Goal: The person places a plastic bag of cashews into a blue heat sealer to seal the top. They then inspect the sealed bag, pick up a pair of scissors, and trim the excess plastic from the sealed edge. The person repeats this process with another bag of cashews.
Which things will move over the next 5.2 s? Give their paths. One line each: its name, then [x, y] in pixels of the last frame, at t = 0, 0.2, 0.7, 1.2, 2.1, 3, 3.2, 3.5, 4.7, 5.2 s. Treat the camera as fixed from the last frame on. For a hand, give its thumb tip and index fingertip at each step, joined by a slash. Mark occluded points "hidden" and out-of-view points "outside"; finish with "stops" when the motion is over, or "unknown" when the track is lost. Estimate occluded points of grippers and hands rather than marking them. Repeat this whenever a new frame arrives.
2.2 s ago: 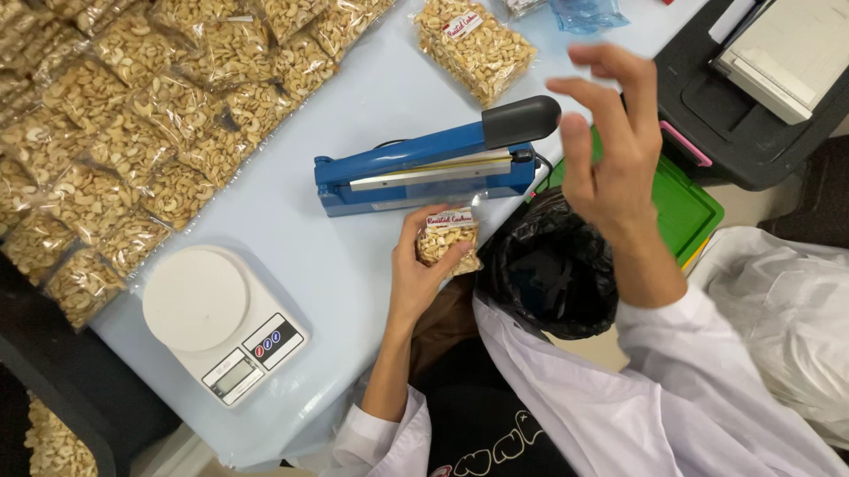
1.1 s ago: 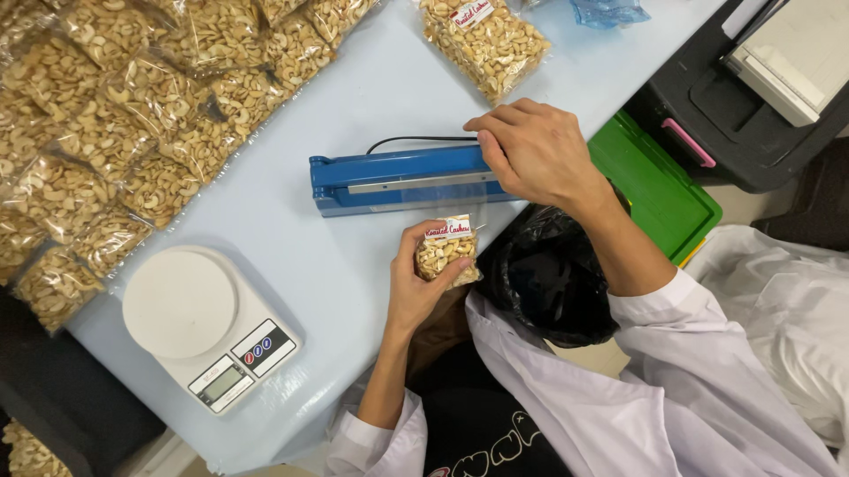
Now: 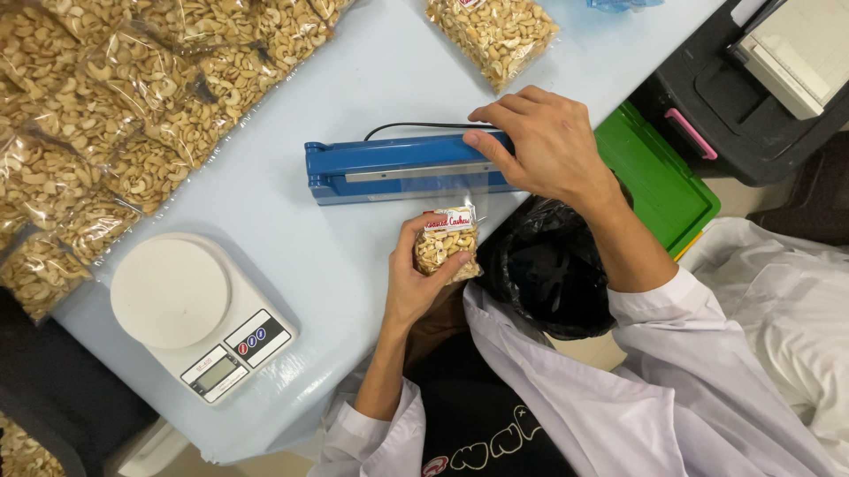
small labeled bag of cashews: [447, 242] [449, 243] [447, 243] [450, 242] [452, 238] [442, 312] [440, 318] [433, 321] [409, 328] [413, 330]
blue heat sealer: [413, 168] [415, 168] [418, 170] [428, 159] stops
left hand: [466, 254]/[444, 219] [469, 255]/[446, 220] [467, 253]/[443, 218] [468, 250]/[443, 213] [471, 251]/[445, 208] [464, 336]/[448, 294] [462, 343]/[446, 300] [455, 346]/[440, 301] [434, 353]/[408, 311] [438, 356]/[414, 312]
right hand: [468, 138]/[482, 117] [467, 138]/[481, 118] [489, 92]/[509, 107] [683, 5]/[626, 27] [492, 159]/[494, 127] [451, 273]/[428, 243] [437, 272]/[421, 245] [419, 297]/[393, 255] [437, 277]/[414, 232] [410, 283]/[389, 245]

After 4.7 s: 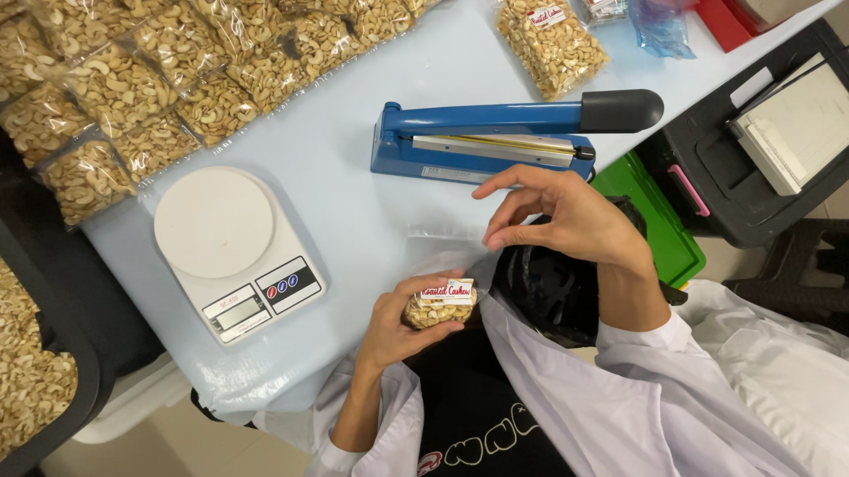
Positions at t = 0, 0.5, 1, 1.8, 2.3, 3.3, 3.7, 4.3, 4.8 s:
small labeled bag of cashews: [442, 298] [445, 301] [449, 303] [457, 307] [475, 293] [503, 218] stops
clear plastic strip: [448, 233] [448, 235] [450, 241] [542, 146] hidden hidden hidden hidden hidden
left hand: [460, 327]/[446, 280] [464, 331]/[451, 282] [466, 333]/[456, 285] [466, 338]/[463, 301] [484, 319]/[480, 284] [520, 233]/[510, 196] stops
right hand: [492, 241]/[477, 198] [469, 241]/[455, 204] [461, 241]/[448, 209] [583, 161]/[591, 140] [598, 271]/[591, 258] [584, 100]/[593, 119] [581, 104]/[585, 119] [576, 114]/[564, 122] [574, 113]/[563, 123]

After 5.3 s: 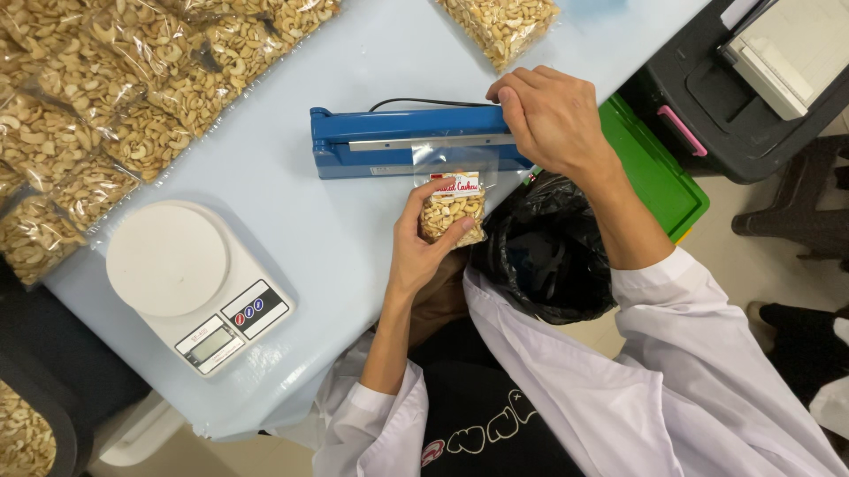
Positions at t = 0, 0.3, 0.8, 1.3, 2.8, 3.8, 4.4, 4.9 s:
small labeled bag of cashews: [452, 207] [451, 206] [458, 203] [454, 201] [482, 290] [466, 272] [479, 263] [473, 270]
left hand: [470, 222]/[453, 184] [471, 218]/[454, 181] [479, 217]/[458, 165] [477, 215]/[455, 163] [484, 308]/[488, 282] [474, 308]/[438, 255] [492, 296]/[459, 246] [483, 298]/[470, 259]
right hand: [506, 89]/[499, 99] [504, 92]/[498, 93] [654, 45]/[626, 11] [692, 77]/[650, 53] [480, 260]/[474, 246] [569, 149]/[568, 130] [565, 147]/[564, 132] [601, 161]/[591, 148]

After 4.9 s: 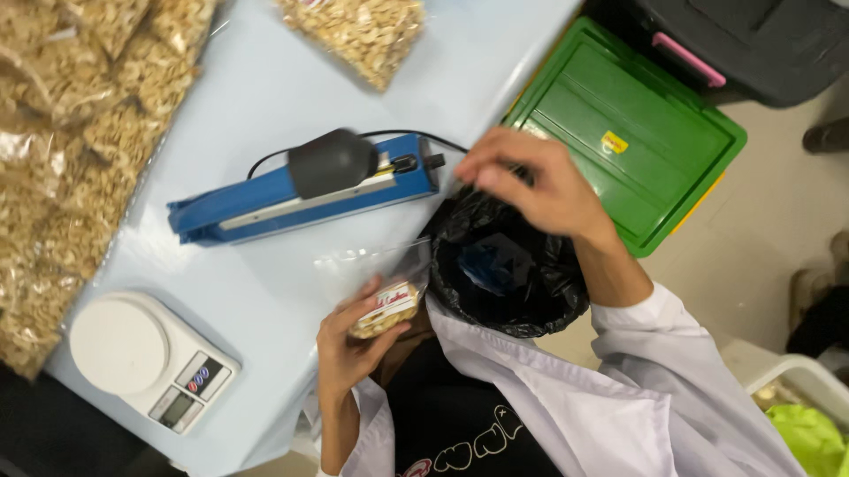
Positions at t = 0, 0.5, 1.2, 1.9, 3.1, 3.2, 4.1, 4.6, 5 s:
small labeled bag of cashews: [385, 303] [290, 372] [253, 346] [286, 333] [261, 292] [281, 340] [251, 341] [277, 358] [267, 338]
left hand: [405, 327]/[372, 296] [338, 371]/[287, 355] [240, 366]/[218, 352] [252, 355]/[256, 346] [270, 316]/[281, 324] [244, 357]/[247, 347] [248, 352]/[236, 337] [267, 369]/[257, 368] [256, 363]/[236, 348]
right hand: [468, 183]/[456, 168] [296, 322]/[298, 316] [265, 325]/[261, 310] [292, 308]/[300, 300] [287, 311]/[284, 284] [274, 316]/[265, 291] [267, 347]/[254, 325] [277, 328]/[269, 321] [284, 315]/[288, 305]

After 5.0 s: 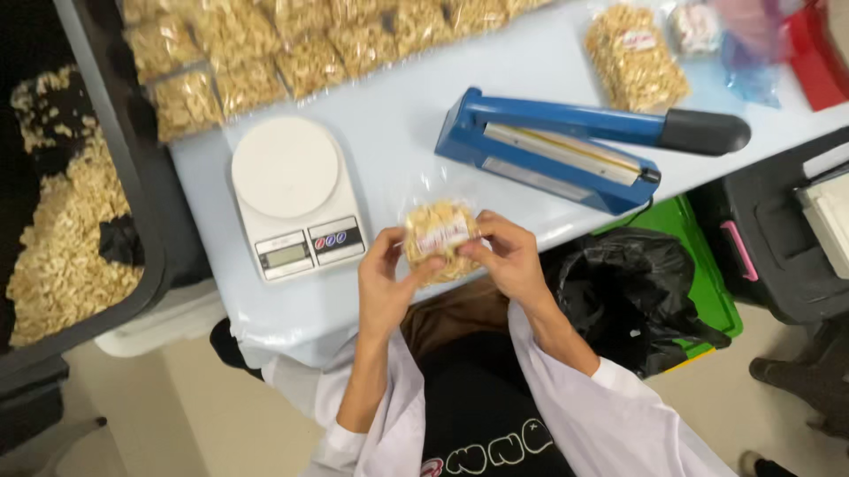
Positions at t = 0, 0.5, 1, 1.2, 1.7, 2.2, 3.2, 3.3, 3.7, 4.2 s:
small labeled bag of cashews: [442, 238] [440, 228] [454, 244] [446, 253] [452, 254] [447, 245] [451, 235] [444, 231] [454, 231] [450, 241]
left hand: [437, 251]/[420, 229] [441, 242]/[428, 210] [452, 254]/[436, 237] [456, 248]/[433, 243] [454, 250]/[439, 225] [449, 241]/[431, 223] [452, 241]/[443, 216] [461, 244]/[449, 217] [471, 262]/[448, 222] [462, 267]/[454, 250]
right hand: [459, 230]/[464, 225] [447, 238]/[456, 220] [455, 253]/[462, 235] [454, 237]/[460, 227] [454, 246]/[461, 231] [465, 229]/[466, 218] [456, 223]/[468, 220] [454, 222]/[465, 216] [449, 222]/[459, 210] [459, 212]/[445, 196]

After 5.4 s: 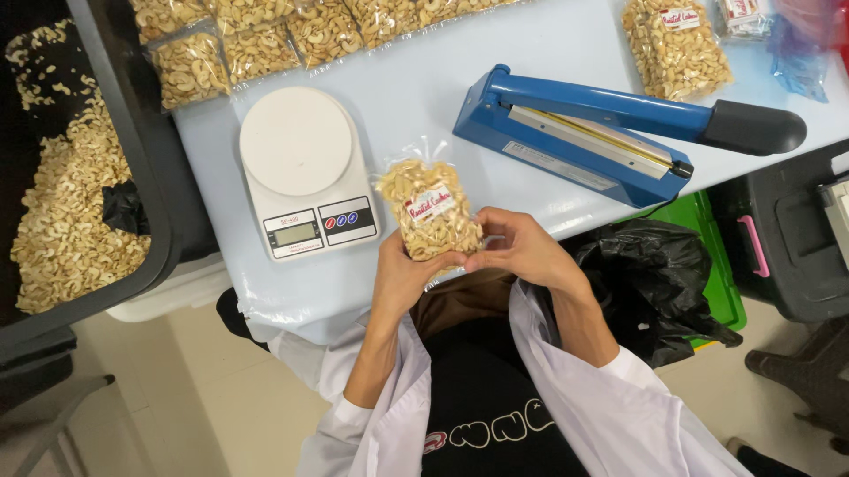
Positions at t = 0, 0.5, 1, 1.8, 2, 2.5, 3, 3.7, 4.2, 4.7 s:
small labeled bag of cashews: [430, 212] [453, 206] [446, 228] [450, 235] [461, 231] [501, 235] [542, 224] [557, 237] [587, 279] [576, 233]
left hand: [464, 254]/[449, 226] [458, 252]/[443, 221] [444, 254]/[438, 222] [446, 227]/[441, 221] [459, 241]/[451, 218] [494, 246]/[476, 239] [523, 221]/[516, 221] [541, 253]/[531, 235] [555, 300]/[546, 244] [537, 267]/[527, 251]
right hand: [466, 264]/[458, 230] [461, 252]/[457, 225] [454, 259]/[456, 230] [466, 232]/[464, 221] [468, 239]/[467, 215] [508, 232]/[507, 220] [540, 237]/[544, 204] [547, 260]/[559, 223] [566, 273]/[569, 256] [552, 261]/[566, 231]

